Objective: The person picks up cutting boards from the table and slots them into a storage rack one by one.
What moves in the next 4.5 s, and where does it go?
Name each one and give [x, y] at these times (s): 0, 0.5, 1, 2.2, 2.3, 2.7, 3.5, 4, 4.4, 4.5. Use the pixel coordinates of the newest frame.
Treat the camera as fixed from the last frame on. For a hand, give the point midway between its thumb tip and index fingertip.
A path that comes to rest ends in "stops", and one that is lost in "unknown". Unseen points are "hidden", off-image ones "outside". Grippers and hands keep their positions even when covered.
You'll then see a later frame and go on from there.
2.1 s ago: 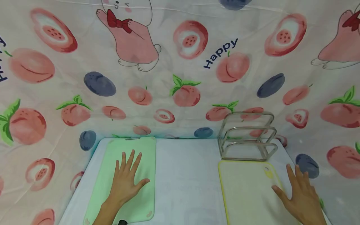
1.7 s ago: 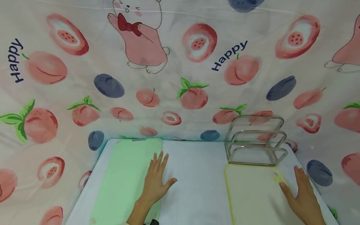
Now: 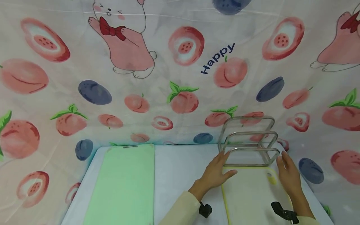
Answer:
metal wire storage rack: [248, 142] [247, 141] [247, 141] [240, 142] [239, 142] [235, 143] [229, 142] [225, 142] [222, 143] [222, 143]
left hand: [233, 161] [234, 155] [236, 158] [226, 157] [225, 157] [222, 157] [215, 157] [211, 157] [208, 157] [207, 157]
right hand: [282, 155] [278, 150] [277, 150] [267, 151] [266, 151] [262, 152] [256, 152] [251, 152] [248, 152] [247, 152]

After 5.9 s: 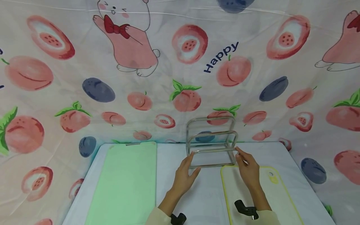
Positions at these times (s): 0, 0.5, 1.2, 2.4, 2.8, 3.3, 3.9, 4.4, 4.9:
metal wire storage rack: [212, 142] [207, 144] [200, 146] [193, 150] [191, 151] stops
left hand: [197, 159] [193, 162] [187, 165] [176, 168] [172, 169] [171, 170] [168, 171] [140, 173] [107, 177]
right hand: [237, 151] [233, 152] [227, 153] [218, 161] [215, 164] [214, 165] [215, 167] [188, 187] [163, 189]

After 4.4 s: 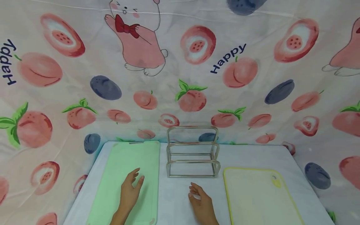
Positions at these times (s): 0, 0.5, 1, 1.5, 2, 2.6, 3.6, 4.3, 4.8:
green cutting board: [128, 181] [128, 181] [128, 181] [128, 181] [130, 181] [130, 181] [126, 173] [124, 167] [121, 162]
left hand: [143, 172] [111, 174] [99, 174] [104, 174] [105, 176] [104, 177] [98, 170] [93, 163] [91, 160]
right hand: [191, 187] [166, 188] [157, 188] [158, 186] [156, 186] [155, 183] [158, 176] [156, 169] [158, 166]

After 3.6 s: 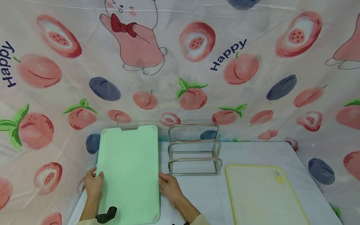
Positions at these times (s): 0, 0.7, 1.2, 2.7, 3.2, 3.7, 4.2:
green cutting board: [128, 173] [126, 167] [122, 161] [114, 157] [112, 157] stops
left hand: [100, 169] [95, 163] [93, 160] [89, 158] [86, 159] [85, 160] [86, 167]
right hand: [160, 175] [158, 168] [159, 165] [158, 164] [156, 165] [155, 162] [154, 160]

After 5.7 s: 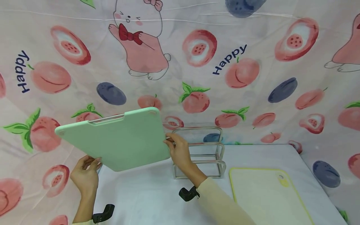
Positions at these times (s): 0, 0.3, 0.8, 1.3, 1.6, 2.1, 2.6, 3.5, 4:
green cutting board: [124, 141] [128, 138] [134, 137] [141, 136] [144, 136] [151, 134] [157, 133] [168, 131] [174, 130]
left hand: [99, 156] [104, 152] [110, 149] [116, 147] [120, 146] [126, 144] [132, 143] [142, 140] [148, 139]
right hand: [165, 138] [170, 136] [175, 136] [179, 136] [182, 135] [188, 134] [194, 132] [204, 133] [209, 132]

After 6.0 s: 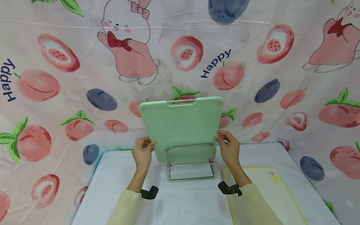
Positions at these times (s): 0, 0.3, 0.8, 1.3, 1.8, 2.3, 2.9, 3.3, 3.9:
green cutting board: [183, 131] [185, 130] [189, 130] [190, 129] [189, 128] [189, 126] stops
left hand: [155, 139] [157, 139] [160, 139] [162, 139] [161, 137] [161, 135] stops
right hand: [216, 134] [218, 134] [221, 134] [222, 132] [221, 130] [220, 128] [220, 127] [221, 126] [223, 128]

